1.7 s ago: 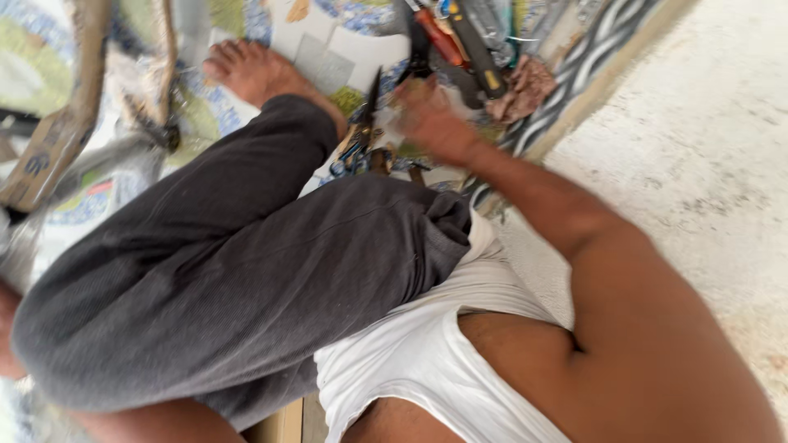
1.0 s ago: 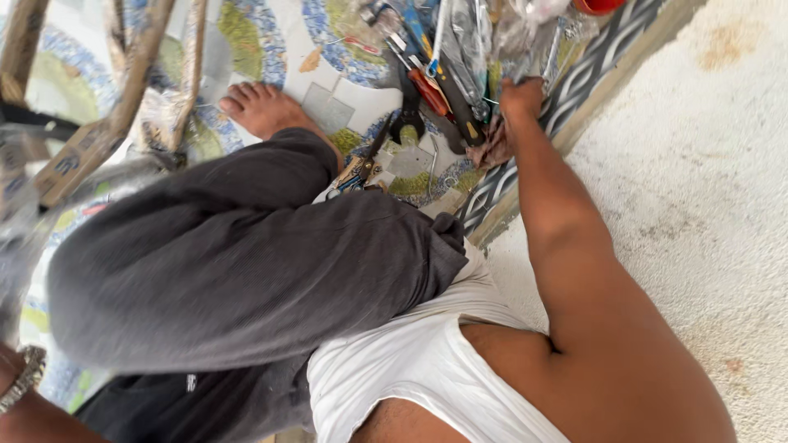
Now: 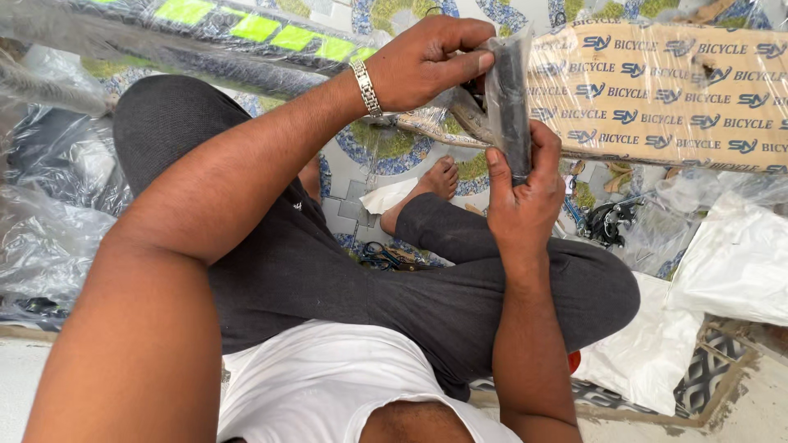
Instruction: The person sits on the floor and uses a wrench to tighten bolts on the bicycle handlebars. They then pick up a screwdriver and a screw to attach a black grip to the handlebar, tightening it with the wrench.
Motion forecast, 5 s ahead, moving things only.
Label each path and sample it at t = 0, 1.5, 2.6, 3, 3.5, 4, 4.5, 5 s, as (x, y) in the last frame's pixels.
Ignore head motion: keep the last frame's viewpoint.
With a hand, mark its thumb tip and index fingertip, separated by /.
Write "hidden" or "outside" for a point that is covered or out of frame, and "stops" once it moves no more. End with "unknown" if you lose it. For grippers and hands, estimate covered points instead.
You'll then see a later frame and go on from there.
black seat post tube: (511, 113) (502, 122) (488, 135) (484, 111) (579, 72) (544, 68) (525, 51) (583, 66)
clear plastic sleeve: (507, 86) (495, 145) outside hidden hidden hidden hidden hidden
wrapped bicycle frame: (456, 92) (491, 93) (485, 97) (465, 89) (455, 94) (458, 104) (483, 90) (533, 94)
left hand: (489, 62)/(461, 72) (483, 93)/(489, 74) (495, 59)/(485, 58) (484, 59)/(471, 65) (470, 93)/(498, 49) (487, 81)/(505, 55) (494, 74)/(488, 53) (546, 95)/(532, 53)
right hand: (488, 146)/(520, 124) (495, 175)/(492, 142) (771, 196)/outside (479, 146)/(508, 105) (533, 76)/(559, 56) (510, 82)/(555, 60) (666, 272)/(682, 276) (555, 187)/(567, 181)

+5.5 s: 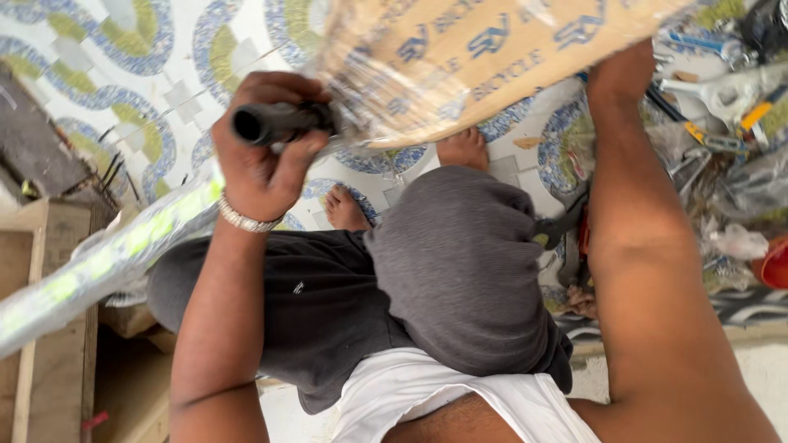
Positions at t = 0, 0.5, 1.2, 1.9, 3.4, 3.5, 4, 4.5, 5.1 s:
black seat post tube: (278, 123) (265, 96) (257, 97) (257, 97) (257, 97) (257, 97) (257, 97) (274, 90) (289, 111)
wrapped bicycle frame: (351, 111) (333, 118) (333, 95) (333, 95) (333, 95) (333, 95) (330, 83) (349, 82) (371, 104)
silver bolt: hidden (716, 55) (278, 175) (287, 171) (288, 162) (294, 174) (476, 153) (583, 140) (583, 140)
left hand: (325, 130)/(303, 103) (324, 119)/(290, 93) (305, 181)/(286, 154) (301, 168)/(289, 152) (279, 174)/(261, 142) (277, 176)/(257, 129) (298, 137)/(276, 116) (312, 132)/(290, 122) (320, 141)/(299, 124)
right hand: (608, 40)/(618, 22) (691, 47)/(735, 16) (298, 162)/(302, 150) (321, 155)/(326, 161) (284, 178)/(294, 162) (317, 172)/(312, 156) (593, 143)/(598, 143) (627, 102)/(635, 95) (686, 86)/(700, 77)

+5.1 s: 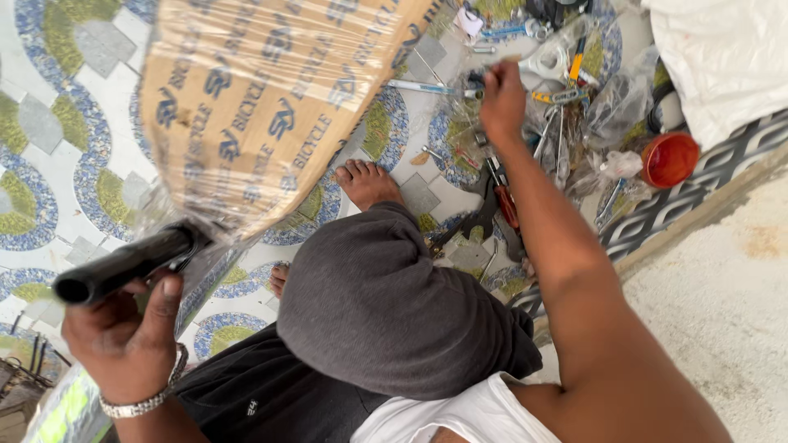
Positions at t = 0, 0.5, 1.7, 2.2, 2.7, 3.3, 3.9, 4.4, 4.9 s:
black seat post tube: (126, 265) (93, 233) stops
wrapped bicycle frame: (215, 215) (165, 257) (69, 357) (69, 357) (69, 357) (69, 357) (91, 334) (95, 337) (97, 339)
silver bolt: hidden (199, 286) (152, 285) (154, 286) (151, 285) (154, 286) (59, 205) (62, 259) (69, 263)
small silver nut: hidden hidden (136, 295) (137, 293) (137, 294) (137, 292) (156, 292) (170, 293) (171, 295)
left hand: (178, 272)/(150, 267) (147, 295)/(118, 282) (153, 298)/(128, 291) (155, 296)/(132, 293) (154, 296)/(130, 292) (153, 295)/(130, 291) (173, 288)/(152, 288) (185, 298)/(170, 296) (187, 300)/(173, 297)
right hand: (488, 74)/(492, 64) (201, 294)/(202, 269) (166, 287)/(170, 266) (161, 298)/(163, 266) (162, 282)/(177, 276) (170, 291)/(160, 267) (66, 223)/(37, 189) (16, 263)/(57, 245) (24, 267)/(65, 252)

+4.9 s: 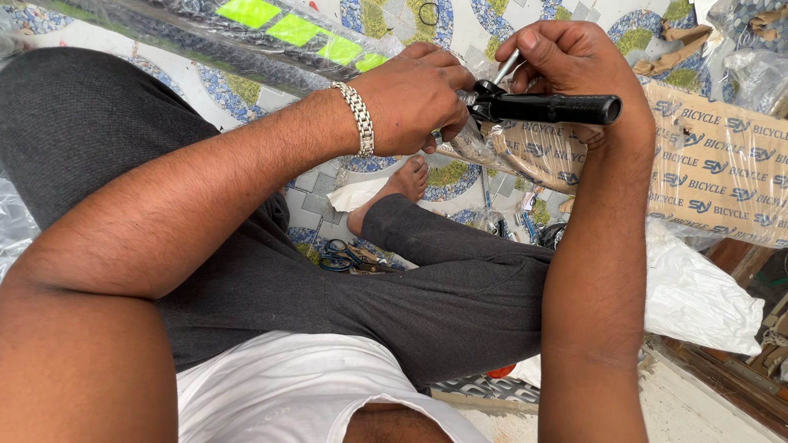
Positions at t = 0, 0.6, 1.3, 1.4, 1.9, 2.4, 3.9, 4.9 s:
wrapped bicycle frame: (483, 129) (480, 129) (482, 130) (481, 130) (482, 131) (485, 131) (489, 130) (500, 128)
silver bolt: (506, 66) (496, 58) (488, 76) (488, 80) (484, 86) (485, 83) (490, 85) (496, 89)
small silver nut: (436, 135) (437, 138) (438, 132) hidden hidden hidden hidden (474, 110)
left hand: (428, 150)/(439, 141) (429, 152)/(437, 140) (431, 149)/(437, 135) (430, 149)/(437, 136) (432, 146)/(437, 134) (432, 147)/(437, 133) (438, 146)/(441, 132) (471, 127)/(474, 105)
right hand: (520, 38)/(502, 53) (515, 40)/(497, 32) (503, 55)/(496, 43) (503, 61)/(494, 48) (495, 60)/(495, 52) (499, 71)/(498, 50) (505, 68)/(503, 57) (513, 74)/(519, 55)

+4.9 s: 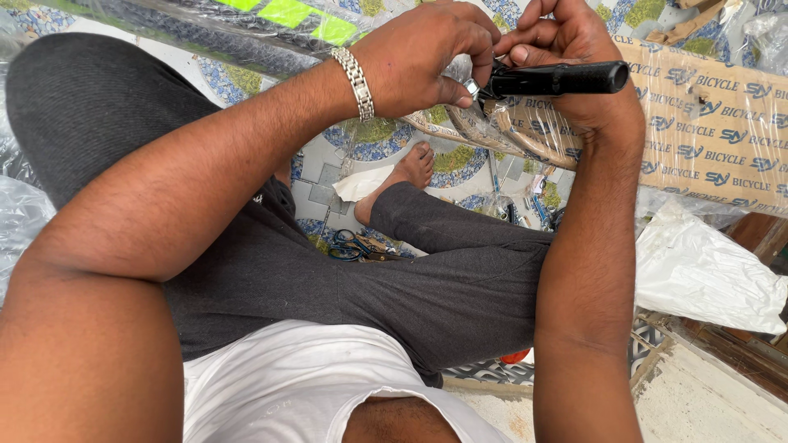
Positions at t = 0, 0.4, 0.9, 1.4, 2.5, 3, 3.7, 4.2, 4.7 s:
wrapped bicycle frame: (489, 108) (489, 108) (489, 108) (505, 99) (507, 100) (509, 100) (510, 101) (509, 103) (507, 107)
silver bolt: (495, 64) (490, 72) (484, 83) (478, 93) (483, 92) (483, 92) (483, 91) (483, 91) (484, 99)
small silver nut: (472, 87) (470, 88) (475, 100) (481, 112) (481, 101) (481, 100) (478, 99) (480, 98) (496, 99)
left hand: (469, 106)/(472, 82) (468, 107)/(467, 83) (471, 117)/(467, 89) (472, 99)/(475, 77) (474, 91)/(472, 77) (475, 88)/(471, 78) (476, 87)/(475, 74) (464, 71)/(478, 73) (460, 67)/(479, 72)
right hand: (512, 47)/(517, 26) (529, 108)/(547, 99) (455, 111)/(477, 99) (475, 119)/(489, 107) (480, 114)/(488, 101) (482, 112)/(487, 102) (476, 112)/(482, 106) (480, 105)/(470, 111) (467, 148)/(491, 118)

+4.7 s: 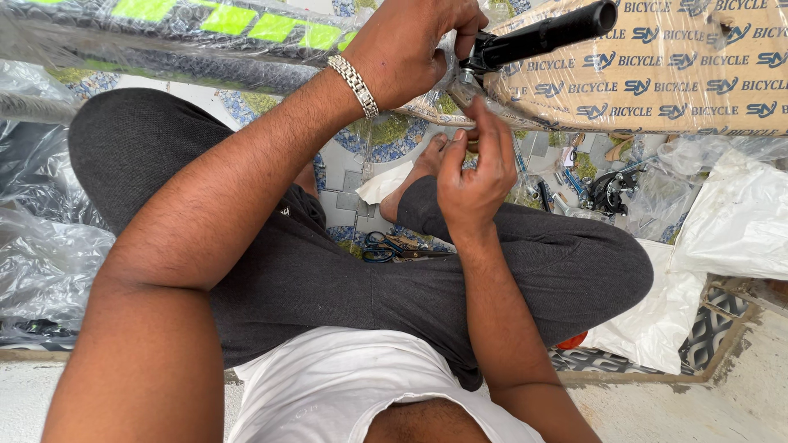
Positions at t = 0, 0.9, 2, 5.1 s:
black seat post tube: (550, 33) (550, 33) (511, 22) hidden
wrapped bicycle frame: (486, 74) (478, 86) (487, 32) hidden
silver bolt: (469, 71) (480, 56) hidden hidden
silver wrench: hidden hidden (509, 254) (433, 114)
left hand: (440, 44)/(457, 45) (459, 67)/(473, 39) (420, 36)/(458, 7) unknown
right hand: (460, 125)/(478, 89) (454, 127)/(494, 88) (509, 272)/(523, 255) (443, 132)/(450, 139)

